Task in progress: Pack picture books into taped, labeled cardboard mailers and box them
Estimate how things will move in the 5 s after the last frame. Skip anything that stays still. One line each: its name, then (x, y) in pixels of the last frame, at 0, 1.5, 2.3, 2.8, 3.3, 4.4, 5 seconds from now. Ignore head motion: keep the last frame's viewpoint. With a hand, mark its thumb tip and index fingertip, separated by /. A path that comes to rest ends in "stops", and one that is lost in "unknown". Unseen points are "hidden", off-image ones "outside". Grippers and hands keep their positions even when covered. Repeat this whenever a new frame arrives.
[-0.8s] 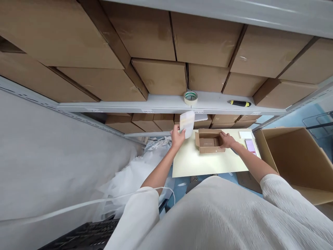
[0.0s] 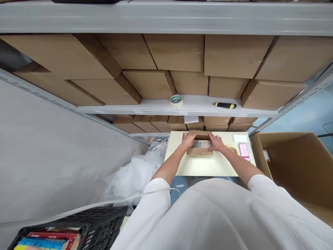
orange and blue tape dispenser: (233, 150) (233, 150) (233, 150) (233, 150) (233, 150) (228, 152) (223, 140)
left hand: (195, 141)/(198, 138) (184, 151)/(190, 142) (190, 153)/(190, 142) (191, 142)/(188, 138) (191, 143)/(188, 135) (195, 152)/(198, 142) (196, 150)/(199, 141)

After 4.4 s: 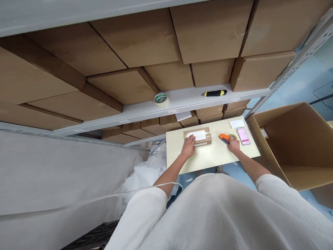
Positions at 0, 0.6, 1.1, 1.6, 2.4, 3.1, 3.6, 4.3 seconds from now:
orange and blue tape dispenser: (227, 139) (219, 129) (196, 130) (196, 131) (198, 132) (196, 133) (196, 133) (191, 134)
left hand: (194, 147)/(196, 136) (195, 145)/(196, 136) (193, 145)/(197, 136) (193, 144)/(196, 136) (195, 131)/(191, 130) (190, 133)/(184, 129) (180, 134)/(173, 131) (183, 141)/(177, 139)
right hand: (225, 143)/(227, 140) (225, 130)/(223, 126) (205, 129)/(203, 125) (205, 136)/(206, 128) (207, 136)/(207, 128) (209, 137)/(206, 130) (209, 137)/(206, 130) (207, 135)/(202, 130)

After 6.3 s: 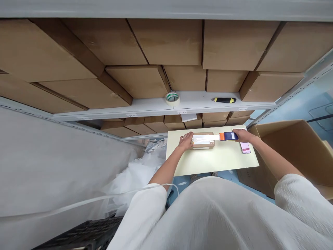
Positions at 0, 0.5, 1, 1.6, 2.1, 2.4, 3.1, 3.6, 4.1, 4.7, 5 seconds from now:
orange and blue tape dispenser: (228, 137) (229, 138) (220, 137) (224, 141) (223, 128) (202, 105) (197, 98) stops
left hand: (193, 144)/(194, 132) (193, 145)/(194, 133) (193, 146)/(195, 133) (193, 146)/(195, 134) (193, 146)/(195, 133) (193, 146)/(195, 134) (193, 146)/(196, 138) (209, 148)/(214, 142) (226, 146)/(230, 142) (234, 141)/(236, 138) (236, 140)/(237, 137)
right hand: (236, 140)/(234, 136) (237, 141)/(233, 137) (225, 140)/(223, 135) (226, 146)/(228, 143) (228, 132)/(225, 131) (209, 111)/(206, 106) (210, 124)/(208, 115) (229, 156)/(227, 152) (246, 148)/(243, 146) (243, 136)/(242, 133) (242, 135)/(241, 133)

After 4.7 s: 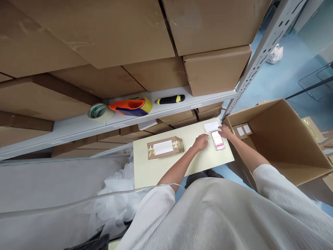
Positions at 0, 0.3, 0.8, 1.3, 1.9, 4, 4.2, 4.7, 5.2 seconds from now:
white shipping label: (211, 126) (211, 126) (213, 125) (213, 125) (212, 126) (178, 135) (168, 141) (161, 145) (164, 148)
left hand: (206, 142)/(209, 136) (207, 140)/(210, 135) (210, 132)/(212, 129) (213, 128)/(211, 123) (208, 128)/(209, 126) (169, 140)/(168, 133) (156, 144)/(156, 138) (152, 149)/(150, 145) (156, 153)/(153, 148)
right hand: (217, 132)/(218, 128) (217, 130)/(217, 128) (219, 125)/(218, 123) (215, 127)/(212, 124) (217, 125)/(214, 126) (187, 136)/(188, 136) (177, 140)/(178, 139) (168, 143)/(170, 141) (172, 145)/(171, 139)

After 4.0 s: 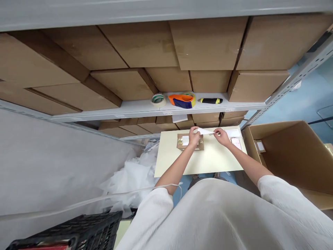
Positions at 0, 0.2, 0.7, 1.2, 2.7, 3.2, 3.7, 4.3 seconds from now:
small cardboard mailer box: (190, 142) (190, 142) (190, 142) (190, 142) (191, 142) (191, 142) (193, 144) (218, 144)
white shipping label: (206, 131) (197, 134) (192, 136) (191, 140) (191, 141) (191, 141) (193, 143) (218, 143)
left hand: (198, 133)/(198, 128) (188, 134)/(188, 130) (184, 137)/(182, 134) (183, 143)/(182, 138) (188, 151)/(188, 139) (187, 152)/(184, 137) (186, 153)/(192, 136) (206, 149)/(217, 135)
right hand: (214, 133)/(214, 133) (207, 133)/(208, 133) (199, 135)/(200, 133) (199, 139)/(198, 134) (191, 149)/(194, 138) (192, 149)/(199, 137) (198, 152)/(199, 140) (220, 155)/(226, 137)

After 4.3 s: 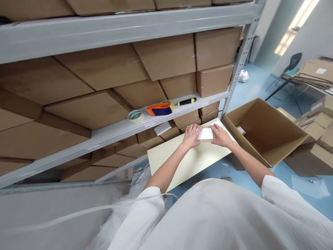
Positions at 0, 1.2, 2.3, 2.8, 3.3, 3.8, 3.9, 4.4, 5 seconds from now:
small cardboard mailer box: (206, 134) (265, 129) (256, 135) (248, 139) (242, 142) stops
white shipping label: (206, 133) (264, 130) (256, 136) (247, 139) (242, 142) stops
left hand: (198, 142)/(202, 127) (255, 131)/(264, 123) (247, 134)/(248, 133) (241, 139)/(242, 138) (239, 139)/(240, 139) (243, 137)/(244, 137) (245, 136)/(246, 136) (251, 130)/(252, 128) (252, 132)/(253, 129)
right hand: (211, 143)/(210, 126) (266, 138)/(271, 130) (257, 141)/(262, 138) (248, 144)/(251, 142) (242, 148)/(244, 145) (243, 144)/(243, 143) (246, 142)/(246, 141) (261, 134)/(260, 133) (266, 135)/(261, 133)

